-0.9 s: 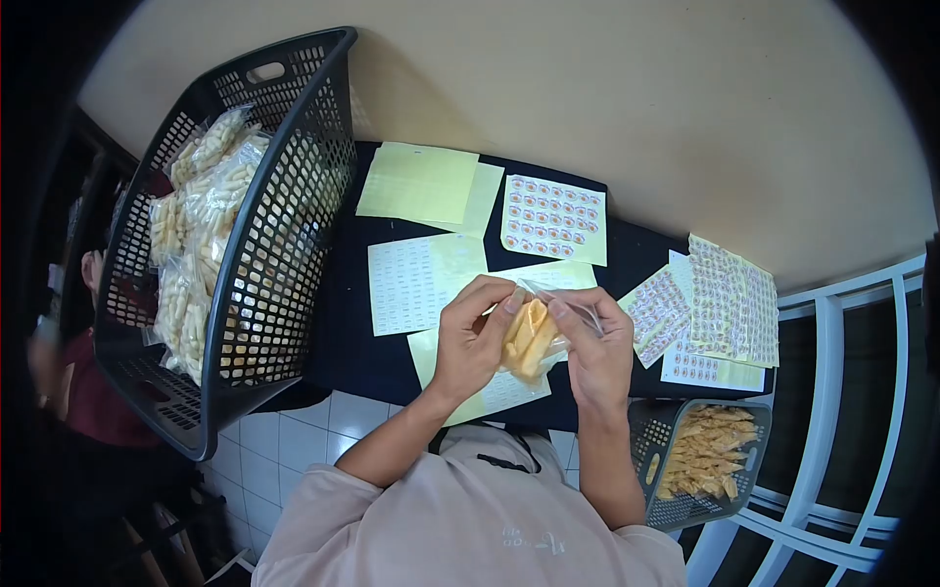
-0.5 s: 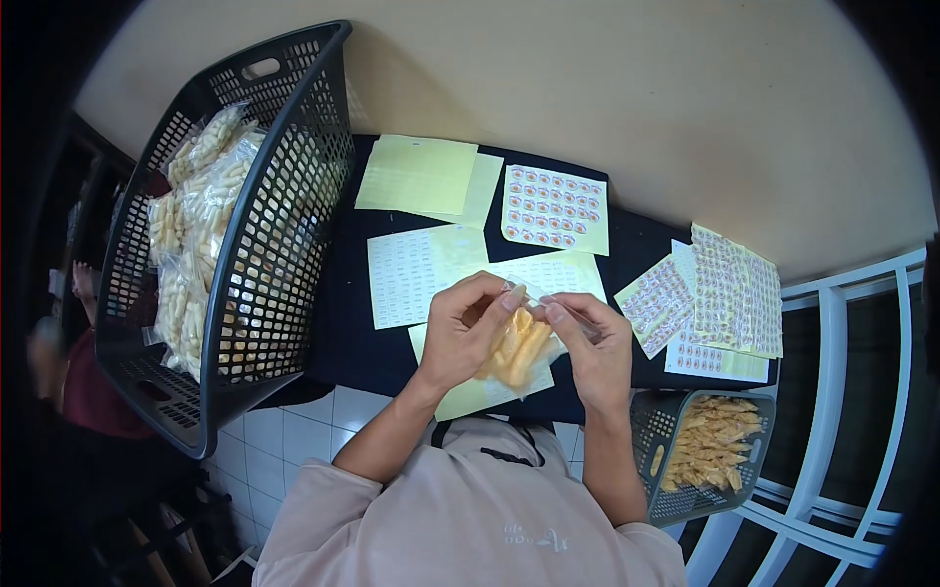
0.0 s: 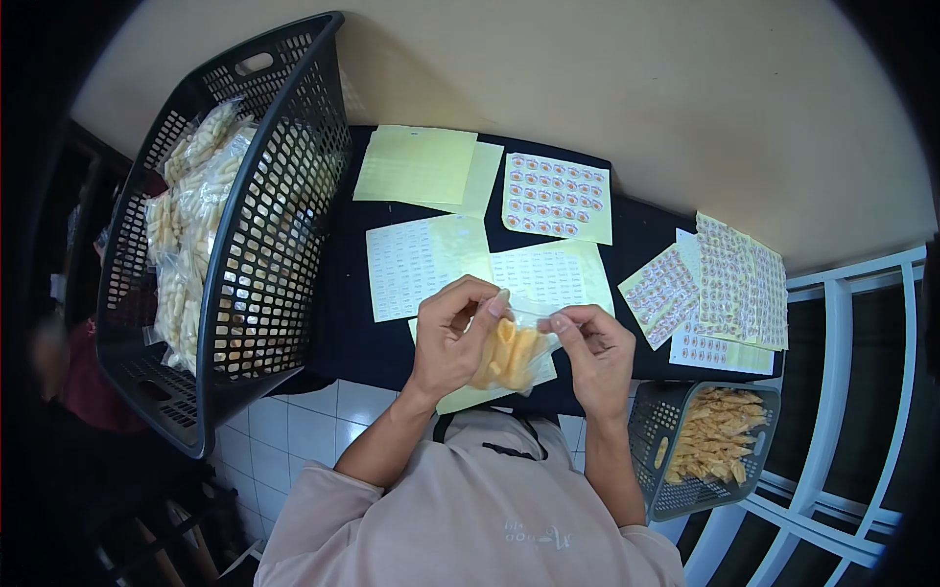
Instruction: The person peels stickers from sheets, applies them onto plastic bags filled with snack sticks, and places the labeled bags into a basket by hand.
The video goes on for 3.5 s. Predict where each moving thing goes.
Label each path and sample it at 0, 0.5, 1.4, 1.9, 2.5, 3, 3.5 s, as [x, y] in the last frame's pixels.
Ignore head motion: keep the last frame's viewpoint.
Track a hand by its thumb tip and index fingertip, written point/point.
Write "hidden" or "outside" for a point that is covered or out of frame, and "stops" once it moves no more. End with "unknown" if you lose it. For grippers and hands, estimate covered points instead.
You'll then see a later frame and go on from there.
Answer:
clear zip bag of snack sticks: [513, 348] [498, 387] [502, 346] [508, 336] [505, 303] [475, 300] [473, 305]
left hand: [500, 305]/[506, 305] [503, 363]/[507, 358] [485, 309]/[491, 309] [497, 300]/[507, 303] [498, 286]/[508, 281] [467, 278]/[477, 277] [461, 280]/[474, 277]
right hand: [562, 319]/[556, 316] [523, 368]/[522, 360] [557, 353]/[557, 351] [550, 321]/[549, 320] [549, 261]/[545, 278] [585, 220]/[586, 213] [594, 210]/[591, 205]

